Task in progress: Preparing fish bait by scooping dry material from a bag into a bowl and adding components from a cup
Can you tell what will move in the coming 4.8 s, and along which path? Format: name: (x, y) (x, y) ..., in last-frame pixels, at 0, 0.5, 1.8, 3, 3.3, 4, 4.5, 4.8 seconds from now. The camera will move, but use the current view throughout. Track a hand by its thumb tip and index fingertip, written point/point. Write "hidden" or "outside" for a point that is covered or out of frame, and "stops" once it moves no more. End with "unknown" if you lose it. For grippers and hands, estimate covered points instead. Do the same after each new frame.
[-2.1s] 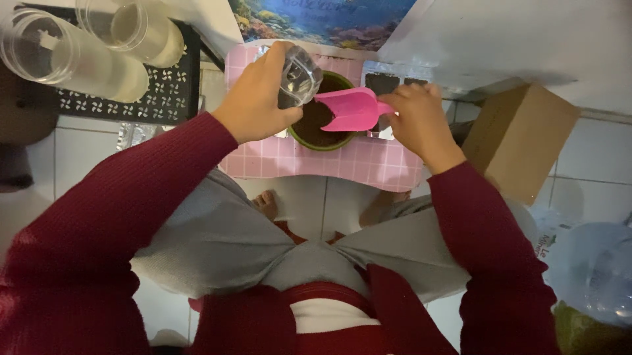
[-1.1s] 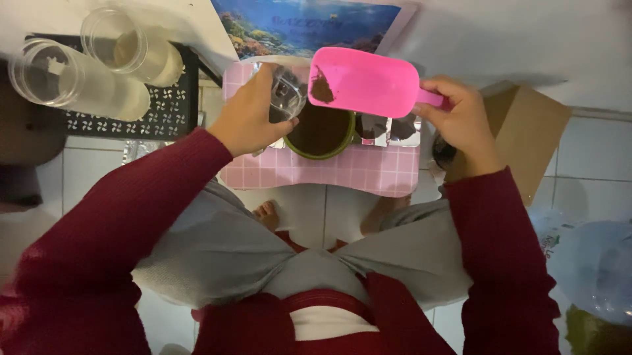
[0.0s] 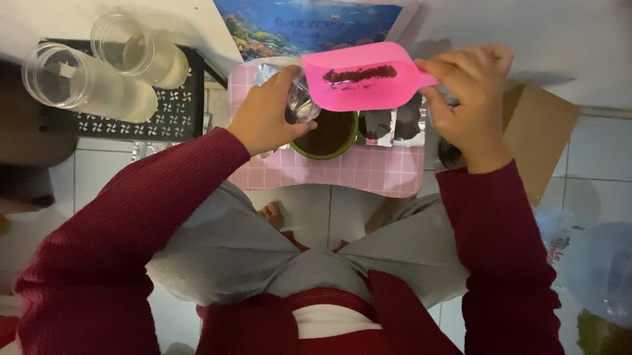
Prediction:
pink plastic scoop: (367, 76) (368, 78) (364, 81) (364, 82) (363, 82) (363, 84) (378, 69) (368, 93)
left hand: (314, 127)/(299, 75) (318, 128)/(302, 76) (315, 129)/(294, 87) (316, 127)/(301, 75) (317, 128)/(303, 74) (316, 129)/(306, 74) (315, 129)/(298, 86) (309, 122)/(290, 87)
right hand: (421, 81)/(416, 68) (422, 75)/(414, 71) (423, 74)/(408, 80) (440, 78)/(411, 80) (440, 80)/(411, 81) (437, 80)/(407, 79) (430, 77)/(428, 66) (403, 95)/(397, 81)

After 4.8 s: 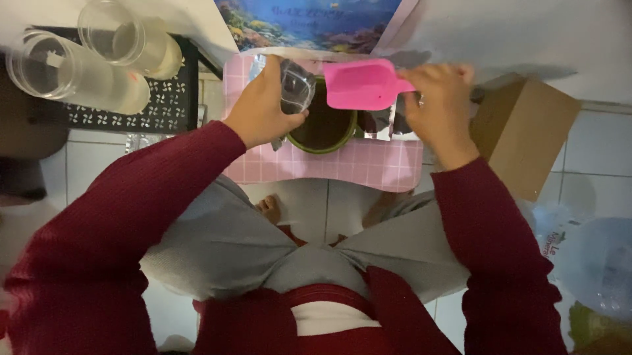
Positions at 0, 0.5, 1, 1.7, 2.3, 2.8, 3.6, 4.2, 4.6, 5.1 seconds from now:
pink plastic scoop: (367, 85) (345, 106) (360, 101) (387, 69) (375, 68) (370, 74) (368, 78) (369, 77) (387, 64) (364, 100)
clear and silver foil pouch: (294, 89) (295, 91) (292, 88) (290, 88) (303, 91) (304, 95) (303, 99) (304, 97) (301, 94) (295, 97)
left hand: (307, 114)/(287, 78) (303, 119)/(287, 70) (299, 116)/(282, 76) (296, 117)/(281, 75) (311, 119)/(302, 66) (314, 122)/(298, 84) (313, 127)/(310, 71) (312, 125)/(307, 68) (308, 124)/(294, 75) (302, 127)/(283, 93)
right hand: (404, 87)/(398, 73) (382, 106)/(362, 96) (395, 107)/(387, 92) (423, 91)/(428, 68) (436, 71)/(425, 63) (436, 78)/(419, 69) (435, 79)/(414, 75) (440, 80)/(416, 76) (443, 69)/(433, 61) (406, 100)/(382, 89)

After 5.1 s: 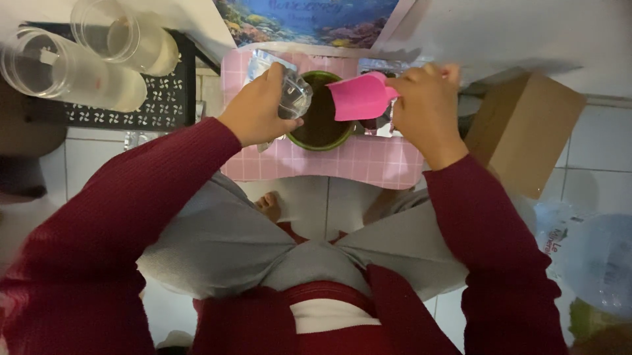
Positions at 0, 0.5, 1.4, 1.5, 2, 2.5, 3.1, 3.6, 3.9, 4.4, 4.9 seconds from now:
pink plastic scoop: (363, 97) (343, 104) (370, 93) (379, 81) (392, 63) (386, 65) (371, 73) (370, 76) stops
clear and silver foil pouch: (293, 95) (295, 96) (292, 91) (291, 89) (300, 89) (306, 89) (302, 93) (303, 95) stops
left hand: (301, 125)/(281, 90) (300, 126)/(285, 87) (300, 121)/(282, 76) (301, 117)/(282, 74) (309, 120)/(290, 82) (319, 121)/(296, 81) (319, 123)/(297, 82) (316, 125)/(296, 83) (317, 126)/(297, 81) (316, 127)/(305, 68) (314, 128)/(300, 76)
right hand: (406, 97)/(382, 86) (373, 102)/(356, 93) (405, 103)/(403, 87) (419, 97)/(416, 76) (438, 85)/(436, 59) (451, 79)/(439, 60) (445, 72)/(421, 65) (442, 73)/(414, 71) (444, 75)/(414, 73) (443, 77)/(412, 74) (435, 79)/(414, 71)

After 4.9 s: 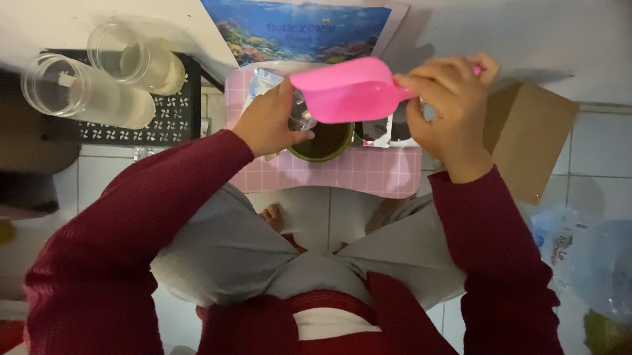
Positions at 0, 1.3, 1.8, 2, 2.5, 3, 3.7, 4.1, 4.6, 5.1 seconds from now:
pink plastic scoop: (355, 90) (343, 109) (340, 115) (349, 111) (376, 89) (386, 63) (367, 78) (361, 79) (358, 85) (358, 86)
clear and silver foil pouch: (300, 111) (287, 103) (286, 102) (286, 100) (284, 99) (298, 98) (301, 100) (299, 104) stops
left hand: (311, 139)/(296, 91) (292, 131)/(278, 87) (291, 131)/(277, 89) (290, 129)/(273, 91) (289, 127)/(274, 89) (302, 126)/(290, 91) (316, 126)/(295, 84) (314, 128)/(292, 95) (311, 132)/(296, 84) (309, 129)/(293, 94)
right hand: (419, 90)/(398, 83) (383, 106)/(365, 100) (378, 116)/(358, 108) (387, 115)/(375, 103) (420, 104)/(416, 85) (431, 75)/(432, 64) (432, 76)/(413, 69) (429, 74)/(408, 70) (428, 80)/(403, 76) (425, 84)/(402, 78)

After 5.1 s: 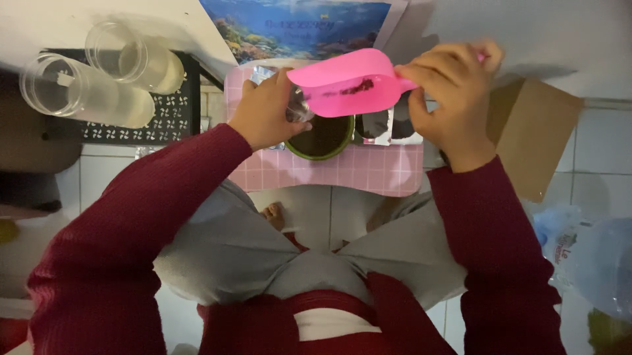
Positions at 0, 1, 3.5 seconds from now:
pink plastic scoop: (355, 83) (374, 63) (329, 129)
clear and silver foil pouch: (297, 104) (299, 96) (284, 75)
left hand: (308, 127)/(292, 92) (308, 124)/(289, 85) (317, 96)/(279, 55)
right hand: (424, 80)/(400, 75) (437, 67)/(422, 60) unknown

